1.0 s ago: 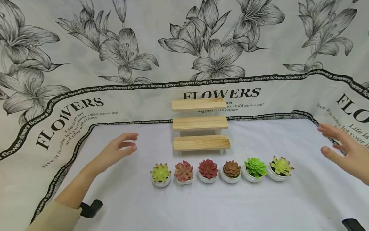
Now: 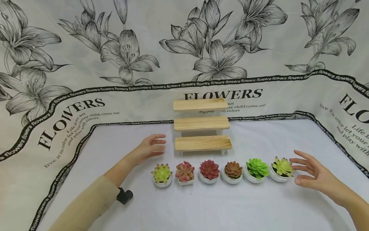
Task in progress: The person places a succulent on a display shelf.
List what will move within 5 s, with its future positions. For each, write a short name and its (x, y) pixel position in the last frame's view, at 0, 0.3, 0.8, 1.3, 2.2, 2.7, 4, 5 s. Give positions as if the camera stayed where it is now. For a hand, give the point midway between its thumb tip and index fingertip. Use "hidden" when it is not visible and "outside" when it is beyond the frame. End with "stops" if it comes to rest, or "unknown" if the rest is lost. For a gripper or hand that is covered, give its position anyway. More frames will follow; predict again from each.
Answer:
yellow-green succulent in a round white pot: (281, 169) (281, 169) (281, 169) (281, 172) (278, 169) (279, 164) (286, 139) (273, 120)
left hand: (171, 141) (175, 140) (182, 142) stops
right hand: (298, 162) (293, 165) (288, 167) (287, 169) (283, 167) (285, 162) (292, 140) (281, 120)

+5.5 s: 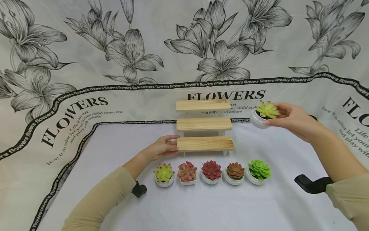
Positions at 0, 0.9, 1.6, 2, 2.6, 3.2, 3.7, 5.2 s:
yellow-green succulent in a round white pot: (265, 114) (244, 99) (221, 94) (212, 94) (201, 97) (195, 99) stops
right hand: (272, 113) (250, 97) (226, 92) (218, 94) (207, 96) (201, 97) (198, 98) (218, 96)

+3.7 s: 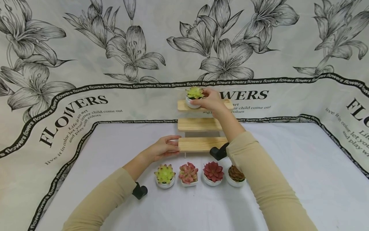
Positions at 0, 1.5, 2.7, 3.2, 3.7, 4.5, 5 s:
right hand: (200, 98) (221, 96) (246, 111) (257, 125) (266, 139) (277, 156) (278, 161)

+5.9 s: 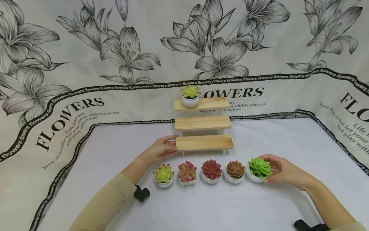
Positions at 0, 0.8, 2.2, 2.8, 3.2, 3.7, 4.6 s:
bright green succulent in a round white pot: (258, 170) (259, 169) (261, 124) (251, 111) (240, 104) (230, 100) (217, 94)
right hand: (264, 170) (262, 168) (264, 125) (255, 111) (243, 104) (233, 99) (221, 94)

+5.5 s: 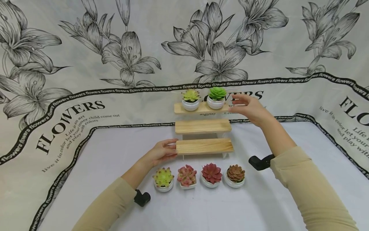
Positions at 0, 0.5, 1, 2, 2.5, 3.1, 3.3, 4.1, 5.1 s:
brown succulent in a round white pot: (235, 176) (235, 176) (235, 176) (235, 176) (235, 176) (235, 175) (235, 175) (238, 160) (219, 127)
right hand: (236, 102) (244, 115) (251, 131) (249, 160) (243, 171) (238, 174) (238, 174) (242, 158) (224, 126)

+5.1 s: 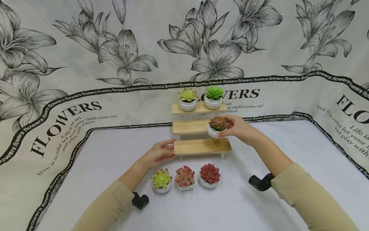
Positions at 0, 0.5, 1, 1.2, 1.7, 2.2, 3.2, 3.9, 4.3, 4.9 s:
brown succulent in a round white pot: (217, 127) (205, 122) (195, 119) (192, 119) stops
right hand: (222, 126) (210, 122) (200, 119) (197, 118) (197, 119) (209, 125) (221, 155) (216, 169) (215, 171) (214, 174)

